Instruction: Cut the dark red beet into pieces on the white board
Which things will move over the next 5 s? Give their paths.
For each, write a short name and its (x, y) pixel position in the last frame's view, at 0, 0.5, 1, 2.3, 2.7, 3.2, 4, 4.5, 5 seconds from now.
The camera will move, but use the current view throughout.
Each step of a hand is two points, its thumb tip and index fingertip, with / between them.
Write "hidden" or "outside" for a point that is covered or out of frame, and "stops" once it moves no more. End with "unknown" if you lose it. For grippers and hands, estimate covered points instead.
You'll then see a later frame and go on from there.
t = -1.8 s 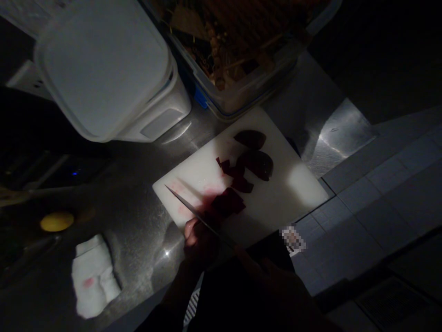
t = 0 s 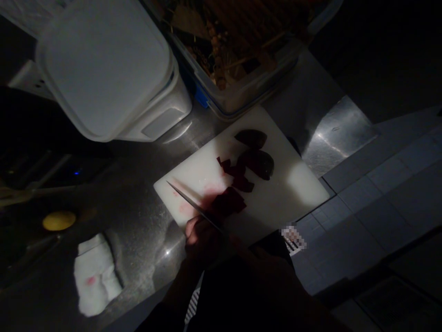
long kitchen knife: (205, 217) (207, 218) (206, 217) (207, 218) (208, 219) (208, 219) (209, 218) (209, 219) (209, 226)
right hand: (261, 267)/(235, 237) (261, 267)/(235, 237) (260, 266)/(235, 238) (260, 266)/(235, 237) (261, 269)/(234, 239) (263, 273)/(238, 241) (263, 271)/(238, 239) (263, 269)/(238, 237) (273, 291)/(244, 254)

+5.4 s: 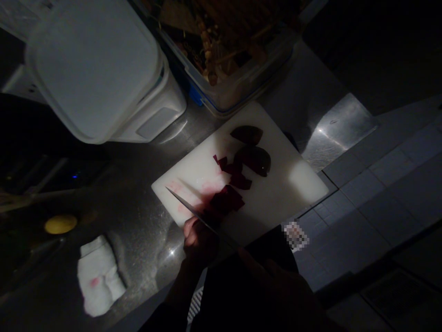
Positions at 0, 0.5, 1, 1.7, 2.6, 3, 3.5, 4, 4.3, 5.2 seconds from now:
long kitchen knife: (208, 225) (208, 225) (205, 222) (203, 218) (204, 214) (206, 212) (208, 215) (204, 225) (203, 223) (201, 221)
left hand: (213, 229)/(216, 223) (212, 229)/(217, 224) (213, 229)/(218, 225) (213, 228)/(217, 230) (213, 229)/(216, 231) (215, 230)/(216, 232) (213, 233)/(215, 236) (211, 232)/(215, 235) stops
right hand: (274, 287)/(242, 252) (273, 285)/(241, 251) (267, 276)/(237, 244) (260, 268)/(231, 236) (245, 261)/(236, 239) (250, 260)/(237, 236) (271, 277)/(236, 244) (269, 287)/(236, 250) (269, 282)/(238, 248) (266, 276)/(233, 246)

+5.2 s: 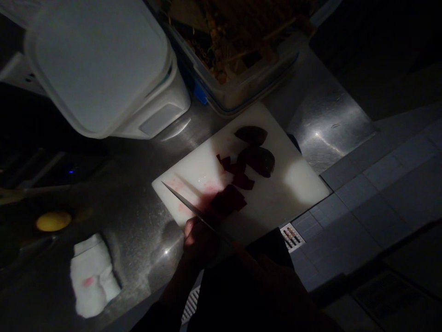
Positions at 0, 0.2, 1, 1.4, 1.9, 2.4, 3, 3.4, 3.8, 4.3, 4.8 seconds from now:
right hand: (267, 277)/(235, 245) (267, 274)/(236, 243) (245, 278)/(243, 256) (245, 278)/(243, 258) (246, 277)/(245, 257) (247, 270)/(240, 246) (246, 274)/(244, 253) (248, 276)/(247, 257) (258, 266)/(236, 240) (259, 268)/(231, 237) (258, 267)/(230, 236)

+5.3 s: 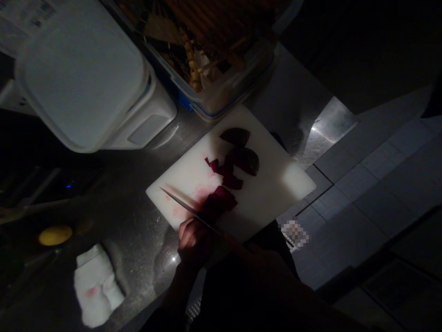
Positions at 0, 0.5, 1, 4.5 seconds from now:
long kitchen knife: (200, 219) (202, 221) (202, 220) (204, 229)
right hand: (252, 264)/(225, 236) (256, 267)/(228, 238) (254, 265)/(228, 237) (264, 293)/(232, 258)

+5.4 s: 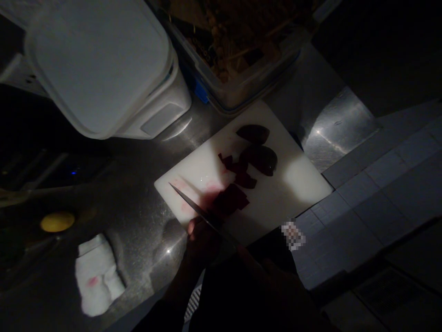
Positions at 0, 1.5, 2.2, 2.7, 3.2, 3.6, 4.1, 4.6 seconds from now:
long kitchen knife: (208, 222) (204, 212) (204, 209) (224, 204) (256, 197) (302, 187) (305, 171) (321, 164)
dark red beet block: (227, 203) (228, 201) (228, 202) (226, 202) (226, 202) (227, 201) (217, 192) (182, 180)
small beet end slice: hidden hidden hidden (202, 225) (190, 168) (198, 144) stops
left hand: (216, 229)/(220, 227) (216, 229)/(218, 231) (215, 225)/(213, 222) (212, 227)/(193, 216) (189, 182)/(190, 168) (230, 219)/(206, 193) (228, 208)/(214, 186) (187, 194)/(176, 176)
right hand: (259, 286)/(241, 258) (240, 270)/(240, 252) (232, 260)/(230, 242) unknown

